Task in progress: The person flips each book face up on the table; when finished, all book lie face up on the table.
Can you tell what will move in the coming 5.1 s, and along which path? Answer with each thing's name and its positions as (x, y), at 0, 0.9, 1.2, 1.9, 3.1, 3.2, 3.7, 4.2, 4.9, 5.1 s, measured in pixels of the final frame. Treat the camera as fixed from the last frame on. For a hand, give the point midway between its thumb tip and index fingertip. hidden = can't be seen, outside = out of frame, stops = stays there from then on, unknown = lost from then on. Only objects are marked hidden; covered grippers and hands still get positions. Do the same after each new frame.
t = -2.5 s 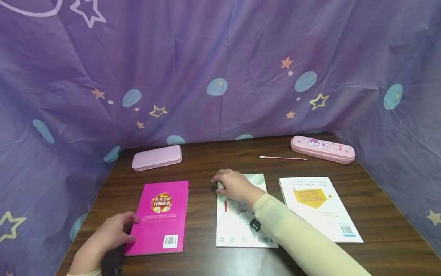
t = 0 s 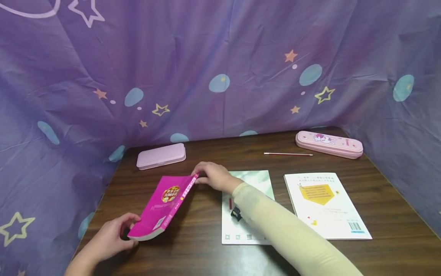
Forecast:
magenta fairy tale book: (164, 204) (158, 178) (158, 177) (166, 194) (172, 207) stops
left hand: (148, 229) (126, 196) (125, 192) (136, 205) (149, 227) (148, 222) (151, 196) (153, 196) (150, 204) (149, 209)
right hand: (200, 178) (203, 162) (203, 162) (205, 174) (203, 183) (205, 185) (210, 203) (209, 212) (210, 201) (210, 194)

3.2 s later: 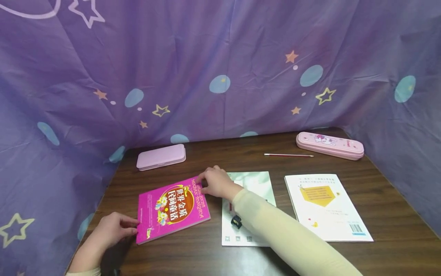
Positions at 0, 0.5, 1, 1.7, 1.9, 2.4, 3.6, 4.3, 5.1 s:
left hand: (148, 223) (151, 197) (153, 197) (150, 205) (149, 210) (146, 223) (166, 209) (213, 215) (233, 229)
right hand: (205, 186) (210, 204) (209, 213) (210, 202) (210, 195) (208, 183) (226, 183) (266, 175) (273, 177)

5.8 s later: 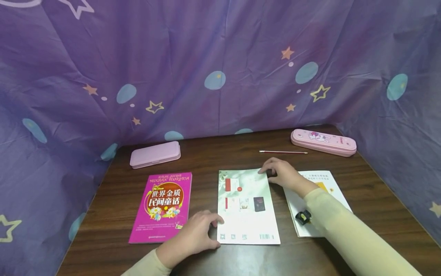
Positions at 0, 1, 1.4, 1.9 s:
white magazine with dark cover picture: (246, 205) (238, 191) (233, 179) (232, 168)
left hand: (228, 232) (216, 214) (204, 200) (200, 191)
right hand: (268, 176) (271, 167) (273, 159) (277, 153)

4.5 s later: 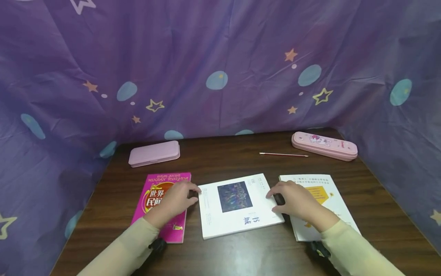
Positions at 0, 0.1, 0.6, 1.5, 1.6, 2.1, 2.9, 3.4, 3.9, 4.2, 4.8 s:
left hand: (207, 194) (206, 193) (207, 191) (204, 205) (204, 207) (205, 216) (217, 227) (219, 228) (227, 225) (241, 221) (267, 221)
right hand: (275, 202) (277, 206) (279, 216) (278, 199) (277, 196) (273, 187) (265, 174) (265, 172) (289, 178) (308, 178) (332, 178)

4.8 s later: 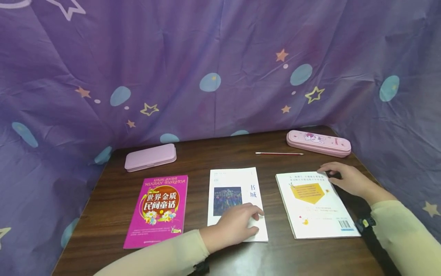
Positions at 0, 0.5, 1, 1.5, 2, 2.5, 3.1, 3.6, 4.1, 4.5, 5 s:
white book with orange bear cover: (315, 203) (315, 203) (315, 203) (315, 203) (315, 201) (311, 196) (307, 185) (306, 177) (305, 185) (304, 192) (305, 200)
left hand: (265, 219) (288, 223) (301, 226) (301, 225) (294, 223) (284, 222) (282, 210) (283, 203) (280, 196) (278, 202) (283, 216)
right hand: (326, 175) (328, 177) (329, 178) (330, 178) (330, 177) (331, 173) (332, 158) (334, 151) (327, 163) (327, 171) (322, 176)

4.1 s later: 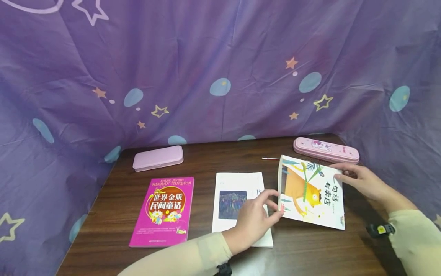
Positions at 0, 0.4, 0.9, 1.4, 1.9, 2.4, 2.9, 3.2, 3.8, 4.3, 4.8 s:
white book with orange bear cover: (311, 192) (310, 199) (311, 206) (309, 205) (310, 205) (310, 205) (310, 205) (311, 204) (314, 207) stops
left hand: (286, 201) (284, 208) (288, 222) (288, 221) (277, 189) (277, 187) (277, 187) (277, 192) (282, 209) (291, 224) (301, 234)
right hand: (335, 170) (334, 179) (329, 184) (324, 187) (336, 204) (343, 215) (344, 216) (346, 210) (344, 193) (334, 183) (323, 179)

